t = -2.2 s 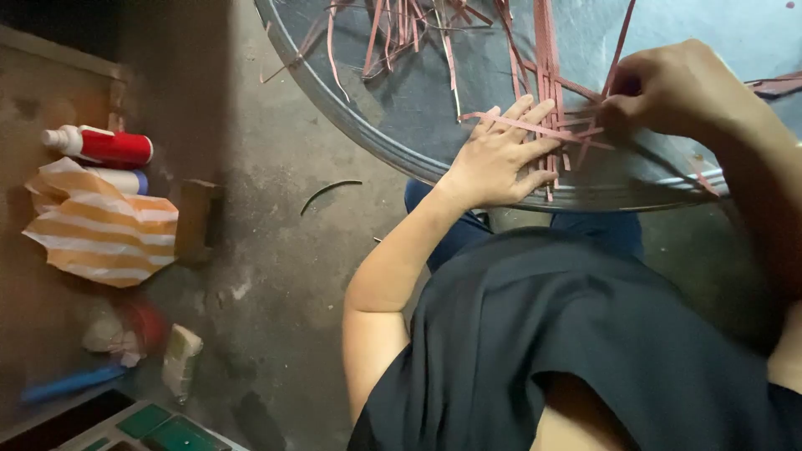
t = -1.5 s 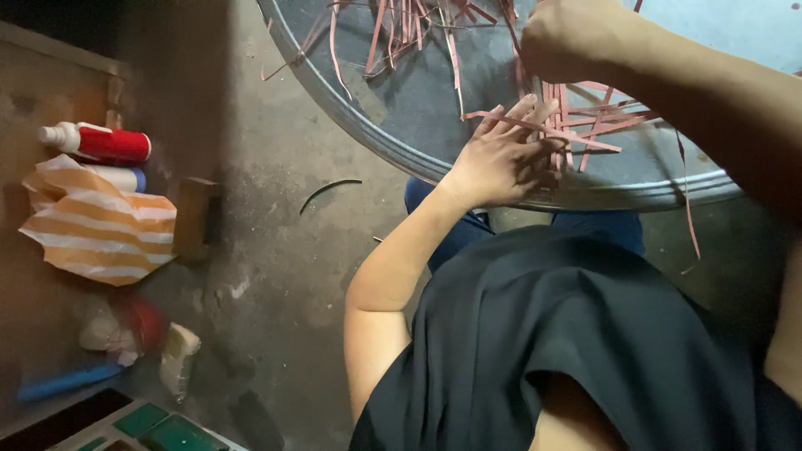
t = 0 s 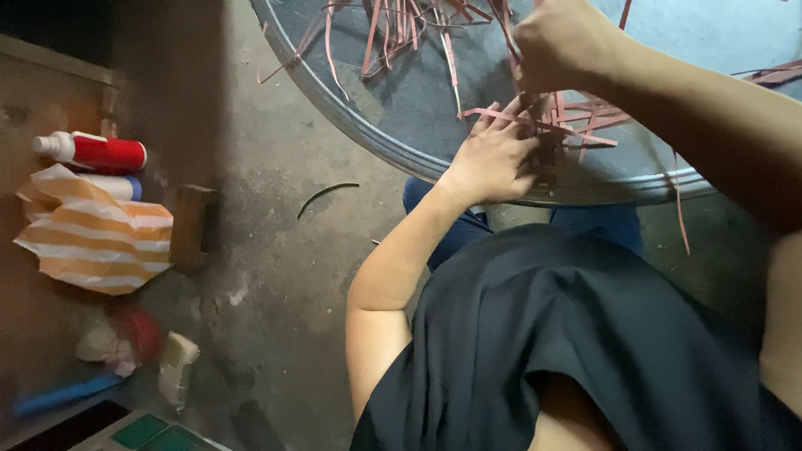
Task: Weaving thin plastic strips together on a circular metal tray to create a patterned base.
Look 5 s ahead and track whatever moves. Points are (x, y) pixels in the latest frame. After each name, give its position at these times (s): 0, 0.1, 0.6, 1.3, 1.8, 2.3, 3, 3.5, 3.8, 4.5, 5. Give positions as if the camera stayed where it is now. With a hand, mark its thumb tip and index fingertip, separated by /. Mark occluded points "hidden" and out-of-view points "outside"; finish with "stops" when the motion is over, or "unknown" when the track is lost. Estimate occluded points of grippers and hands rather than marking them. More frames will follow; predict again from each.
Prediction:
right hand: (529, 72)/(544, 62) (532, 73)/(547, 65) (525, 82)/(526, 70) (538, 80)/(531, 71) (538, 78)/(532, 65) (540, 64)/(536, 56) (590, 93)/(564, 80) (588, 105)/(563, 91) (622, 83)/(624, 46) (611, 140)/(592, 95) (579, 132)/(558, 87)

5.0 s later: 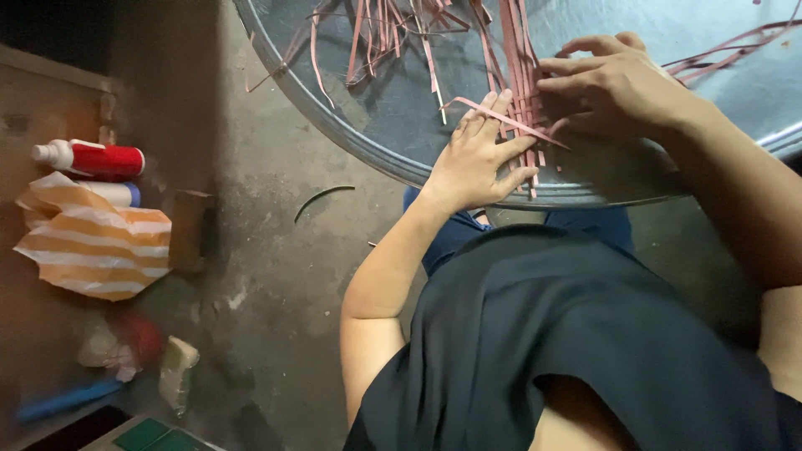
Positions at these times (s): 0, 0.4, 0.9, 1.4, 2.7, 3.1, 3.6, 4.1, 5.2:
woven lattice of pink plastic strips: (528, 100) (518, 90) (518, 82) (515, 88) (512, 93) (514, 91) (509, 92) (507, 93) (502, 97)
left hand: (531, 174)/(531, 138) (524, 154)/(523, 112) (514, 142)/(503, 72) (492, 125)/(502, 72) (493, 119)/(500, 90) (495, 120)/(502, 75) (492, 115)/(497, 61) (490, 115)/(498, 68) (492, 135)/(489, 71)
right hand: (562, 132)/(539, 88) (549, 110)/(535, 71) (553, 120)/(529, 70) (550, 122)/(527, 71) (550, 121)/(532, 70) (545, 114)/(538, 70) (540, 116)/(525, 77) (534, 114)/(505, 77) (540, 120)/(510, 103)

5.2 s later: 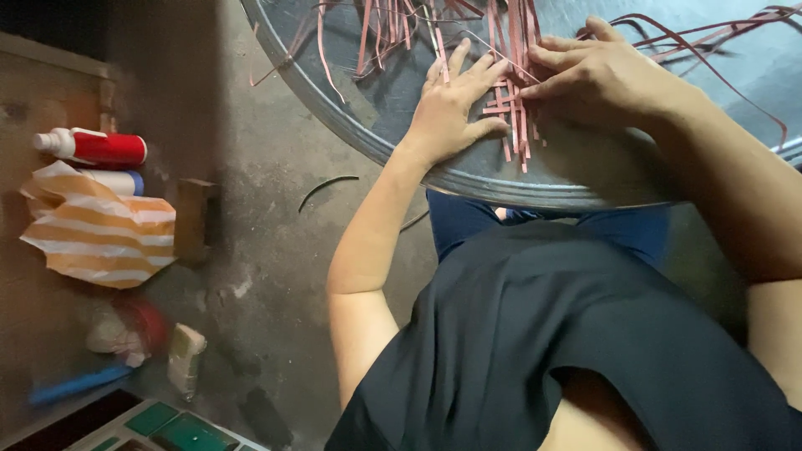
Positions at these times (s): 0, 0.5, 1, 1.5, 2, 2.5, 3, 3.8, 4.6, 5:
woven lattice of pink plastic strips: (516, 90) (516, 89) (520, 91) (521, 92) (522, 90) (527, 85) stops
short pink plastic strip: (501, 55) (501, 55) (501, 55) (501, 55) (501, 55) (501, 55) (512, 54) (516, 62) hidden hidden
left hand: (505, 129)/(504, 63) (509, 129)/(508, 53) (509, 130)/(521, 73) (508, 117)/(519, 78) (522, 136)/(526, 86) stops
right hand: (555, 115)/(525, 97) (558, 113)/(526, 98) (550, 112)/(524, 85) (546, 112)/(539, 81) (553, 112)/(537, 73) (565, 112)/(548, 53) (562, 111)/(546, 74) (551, 86)/(552, 72) unknown

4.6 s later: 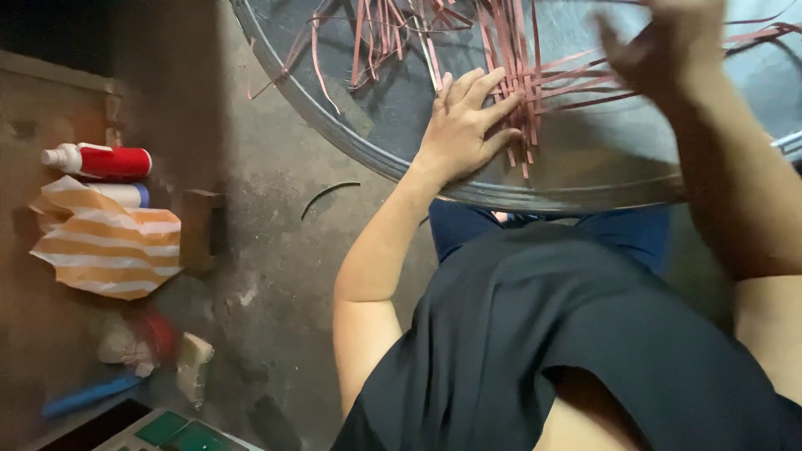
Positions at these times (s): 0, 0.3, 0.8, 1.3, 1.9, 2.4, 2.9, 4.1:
left hand: (517, 136)/(519, 95) (517, 136)/(520, 95) (509, 123)/(504, 63) (510, 127)/(506, 58) (506, 133)/(494, 62) (507, 142)/(497, 64) (513, 138)/(509, 72) (517, 122)/(527, 98)

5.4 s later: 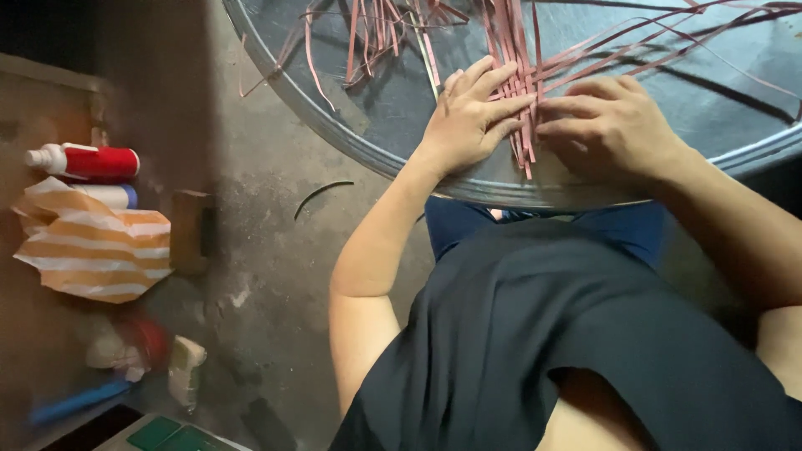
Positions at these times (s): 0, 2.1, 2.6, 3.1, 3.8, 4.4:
woven lattice of pink plastic strips: (525, 95) (519, 133) (519, 133) (519, 133) (519, 133) (527, 92)
left hand: (516, 125)/(529, 100) (505, 119)/(509, 108) (514, 125)/(523, 108) (516, 122)/(530, 95) (519, 121)/(527, 87) (526, 128)/(534, 85)

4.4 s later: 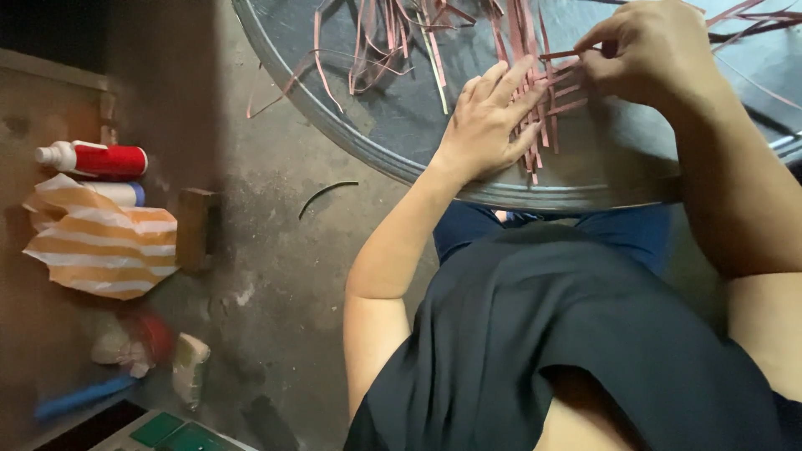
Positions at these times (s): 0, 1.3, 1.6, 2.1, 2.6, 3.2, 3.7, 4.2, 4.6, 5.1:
long pink plastic strip: (579, 53) (561, 48) (558, 49) (554, 50) (552, 47) (547, 48) stops
left hand: (535, 127)/(543, 84) (539, 129)/(544, 88) (538, 129)/(548, 90) (539, 131)/(548, 91) (541, 131)/(547, 90) (539, 134)/(542, 96) (540, 135)/(507, 74) stops
right hand: (595, 58)/(590, 50) (594, 52)/(558, 38) (567, 51)/(560, 41) (562, 50)/(555, 41) (561, 47)/(552, 36) (567, 45)/(546, 34) (559, 51)/(549, 37) (572, 52)/(546, 40) (568, 47)/(545, 40) (553, 52)/(549, 41)

